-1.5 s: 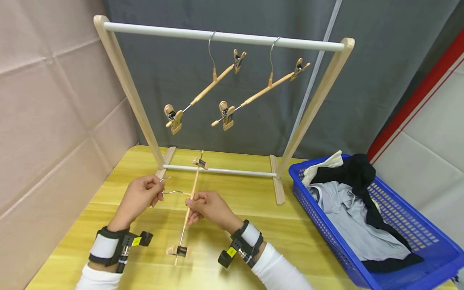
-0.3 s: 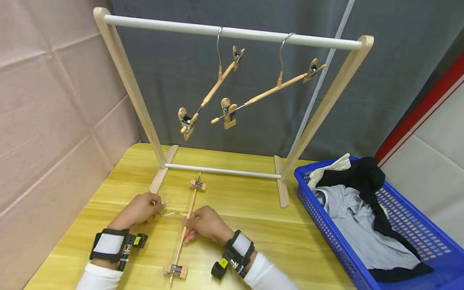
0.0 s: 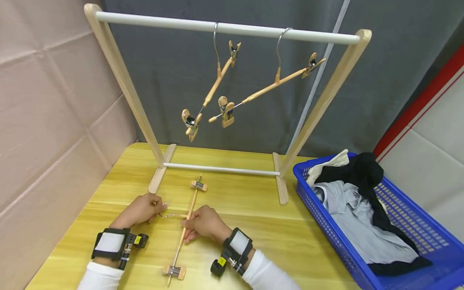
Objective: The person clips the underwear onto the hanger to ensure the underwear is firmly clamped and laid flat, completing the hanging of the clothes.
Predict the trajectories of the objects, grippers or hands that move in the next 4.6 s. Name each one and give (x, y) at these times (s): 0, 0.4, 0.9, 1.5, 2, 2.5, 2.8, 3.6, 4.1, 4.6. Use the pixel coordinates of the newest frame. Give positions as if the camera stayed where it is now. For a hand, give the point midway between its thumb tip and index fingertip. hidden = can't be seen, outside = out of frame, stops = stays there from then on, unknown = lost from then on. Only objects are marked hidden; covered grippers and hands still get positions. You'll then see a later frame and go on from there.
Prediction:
left hand: (163, 211) (161, 212) (161, 214) (161, 213) (183, 208) (222, 205) (255, 193) (317, 187) (329, 189) (329, 190)
right hand: (183, 230) (182, 231) (182, 232) (185, 232) (206, 219) (236, 210) (249, 212) (297, 214) (332, 213) (351, 213)

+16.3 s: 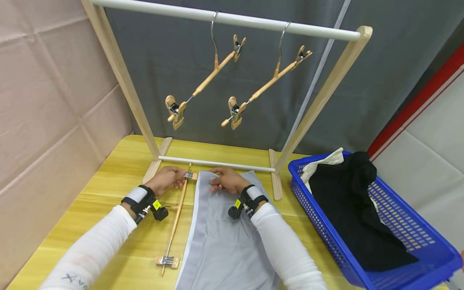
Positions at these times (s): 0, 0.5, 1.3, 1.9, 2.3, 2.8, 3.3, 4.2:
left hand: (187, 174) (187, 174) (186, 174) (185, 173) (187, 174) (188, 174) (192, 173) (186, 221)
right hand: (209, 178) (211, 181) (209, 179) (209, 178) (209, 177) (207, 177) (206, 175) (195, 230)

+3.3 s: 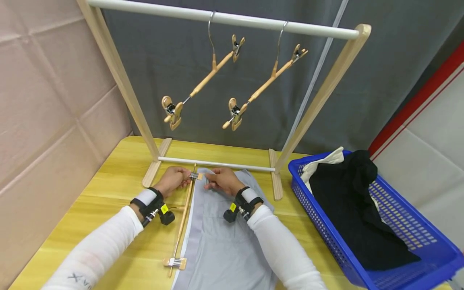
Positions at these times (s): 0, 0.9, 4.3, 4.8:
wooden clip hanger: (186, 210) (185, 209) (176, 211) (176, 212)
light gray underwear: (223, 238) (223, 243) (216, 240) (215, 250)
left hand: (192, 174) (186, 222) outside unknown
right hand: (206, 176) (195, 230) (187, 187) (170, 264)

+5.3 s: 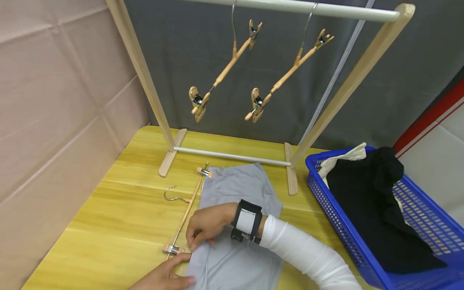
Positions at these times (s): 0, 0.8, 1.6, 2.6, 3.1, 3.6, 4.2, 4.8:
left hand: (194, 270) (194, 266) (193, 261) (197, 265) (195, 261) (176, 270) (172, 251) (172, 238)

